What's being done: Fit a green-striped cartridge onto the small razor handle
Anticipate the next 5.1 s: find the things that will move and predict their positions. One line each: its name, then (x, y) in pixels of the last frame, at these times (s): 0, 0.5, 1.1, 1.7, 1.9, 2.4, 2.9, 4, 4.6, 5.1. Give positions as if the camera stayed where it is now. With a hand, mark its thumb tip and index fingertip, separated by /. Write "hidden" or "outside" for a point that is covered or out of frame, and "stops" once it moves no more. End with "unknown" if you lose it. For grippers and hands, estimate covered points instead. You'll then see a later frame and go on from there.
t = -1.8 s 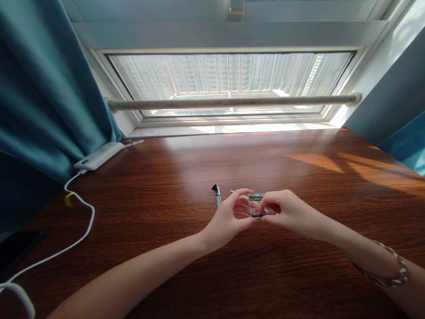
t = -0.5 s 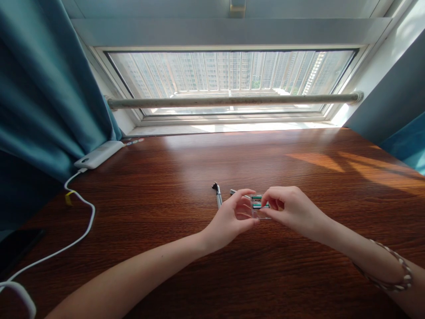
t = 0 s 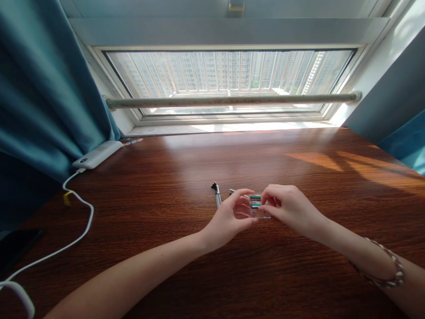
clear plastic cartridge case: (259, 206) (259, 202) (259, 202) (285, 184) (292, 183) (294, 183) (295, 183) stops
silver and black razor handle: (218, 197) (218, 197) (218, 197) (218, 197) (218, 197) (218, 197) (218, 197) (219, 190) (241, 207) (237, 201)
green-striped razor cartridge: hidden (272, 198) (272, 198) (272, 198) (272, 198) (272, 198) (272, 198) (271, 199) (277, 194) (258, 186)
left hand: (260, 222)/(256, 195) (259, 220)/(254, 192) (260, 218)/(255, 191) (244, 220)/(246, 208) (221, 210)/(221, 210) (216, 205)/(217, 208) (216, 204)/(217, 209) (225, 196)/(217, 195) (261, 199)/(265, 204) (247, 181)/(263, 191)
right hand: (262, 205)/(266, 206) (267, 203)/(269, 203) (265, 218)/(254, 191) (286, 191)/(285, 178) (293, 191)/(293, 179) (295, 190)/(294, 178) (294, 190)/(294, 177) (276, 202)/(271, 196) (284, 199)/(281, 186) (266, 192)/(267, 177)

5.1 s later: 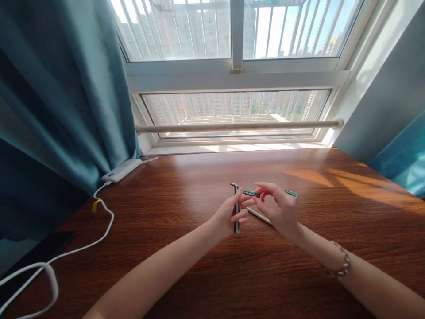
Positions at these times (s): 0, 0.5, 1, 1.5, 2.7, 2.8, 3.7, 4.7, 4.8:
green-striped razor cartridge: (252, 193) (254, 197) (253, 200) (253, 199) (253, 203) (252, 203) (259, 193) (256, 203) (256, 204)
left hand: (244, 190)/(257, 198) (246, 192)/(259, 197) (244, 189)/(260, 199) (245, 190)/(256, 200) (247, 193)/(255, 205) (247, 192)/(255, 206) (243, 190)/(254, 197) (253, 197)/(245, 213) (253, 198)/(244, 213)
right hand: (257, 198)/(257, 185) (259, 201)/(260, 187) (259, 209)/(254, 188) (259, 208)/(251, 194) (254, 209)/(247, 196) (254, 210)/(247, 196) (256, 202)/(261, 189) (256, 215)/(255, 193) (256, 216)/(254, 194)

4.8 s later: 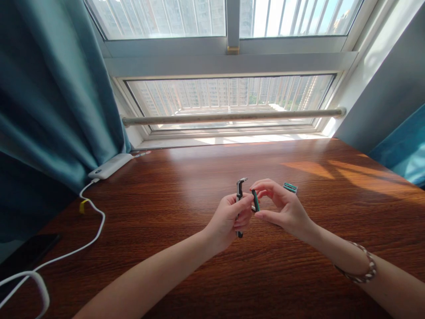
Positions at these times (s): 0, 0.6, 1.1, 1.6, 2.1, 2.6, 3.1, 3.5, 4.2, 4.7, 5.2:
silver and black razor handle: (240, 205) (239, 206) (249, 194) (258, 206) (260, 208) (245, 208) (237, 191) (239, 192) (252, 202) (256, 203) (258, 205)
green-striped razor cartridge: (256, 200) (256, 203) (272, 184) (272, 187) (273, 192) (267, 189) (254, 194) (254, 196) (260, 189) (263, 193) (264, 196)
left hand: (252, 196)/(243, 213) (252, 197)/(247, 213) (249, 198)/(259, 211) (263, 214)/(263, 229) (266, 219)/(268, 228) (260, 214)/(257, 216) (253, 200)/(250, 195) (255, 200)/(250, 198) (253, 200)/(257, 215) (255, 204)/(260, 220) (258, 208)/(257, 226)
right hand: (256, 216)/(254, 191) (257, 219)/(254, 192) (283, 192)/(266, 178) (287, 193)/(263, 182) (286, 199)/(262, 185) (279, 194)/(256, 187) (263, 195)/(248, 200) (261, 194)/(249, 199) (268, 191)/(253, 189) (272, 197)/(252, 191) (274, 203)/(254, 194)

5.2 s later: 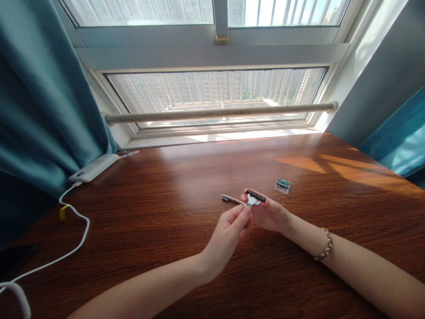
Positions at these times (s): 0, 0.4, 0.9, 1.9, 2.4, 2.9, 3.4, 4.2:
silver and black razor handle: (250, 205) (251, 206) (251, 206) (251, 207) (252, 208) (251, 207) (254, 213) (255, 216)
green-striped razor cartridge: (256, 195) (256, 196) (255, 195) (255, 196) (256, 198) (256, 196) (261, 201) (262, 202)
left hand: (250, 208)/(249, 227) (253, 211)/(253, 228) (255, 213)/(253, 226) (254, 212)/(254, 227) (254, 213)/(253, 231) (254, 212)/(253, 228) (257, 221)/(256, 239) (258, 223)/(255, 240)
right hand: (266, 203)/(246, 193) (266, 204)/(246, 194) (265, 201)/(245, 192) (261, 204)/(244, 194) (264, 207)/(245, 194) (265, 203)/(246, 191) (272, 210)/(248, 198) (274, 214)/(249, 200)

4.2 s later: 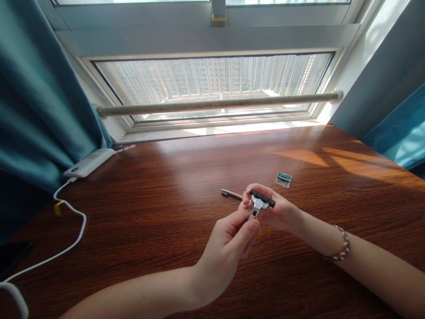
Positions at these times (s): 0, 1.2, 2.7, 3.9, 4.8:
left hand: (258, 219)/(255, 237) (258, 219)/(254, 238) (258, 220)/(261, 232) (256, 213)/(253, 230) (252, 211)/(253, 233)
right hand: (276, 210)/(249, 195) (276, 210)/(249, 194) (279, 217)/(250, 196) (276, 210)/(253, 187) (276, 215)/(252, 188)

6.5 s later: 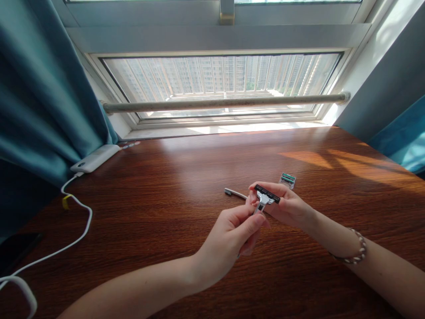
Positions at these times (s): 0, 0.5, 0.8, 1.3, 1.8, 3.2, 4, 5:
silver and black razor handle: (260, 206) (259, 206) (259, 206) (261, 208) (260, 210) (237, 196) (239, 198) (242, 201)
green-striped razor cartridge: (268, 194) (266, 192) (266, 193) (267, 195) (267, 198) (244, 170) (247, 177) (253, 184)
left hand: (264, 215)/(264, 231) (264, 213)/(260, 230) (264, 213)/(260, 230) (263, 215)/(257, 235) (263, 216)/(257, 236) (243, 188)/(249, 190) (240, 189)/(244, 199) (244, 194)/(247, 200)
right hand: (282, 201)/(253, 186) (280, 199)/(252, 189) (280, 199)/(252, 189) (281, 204)/(254, 190) (281, 208)/(251, 194) (256, 188)/(249, 184) (257, 188)/(257, 176) (254, 189)/(260, 166)

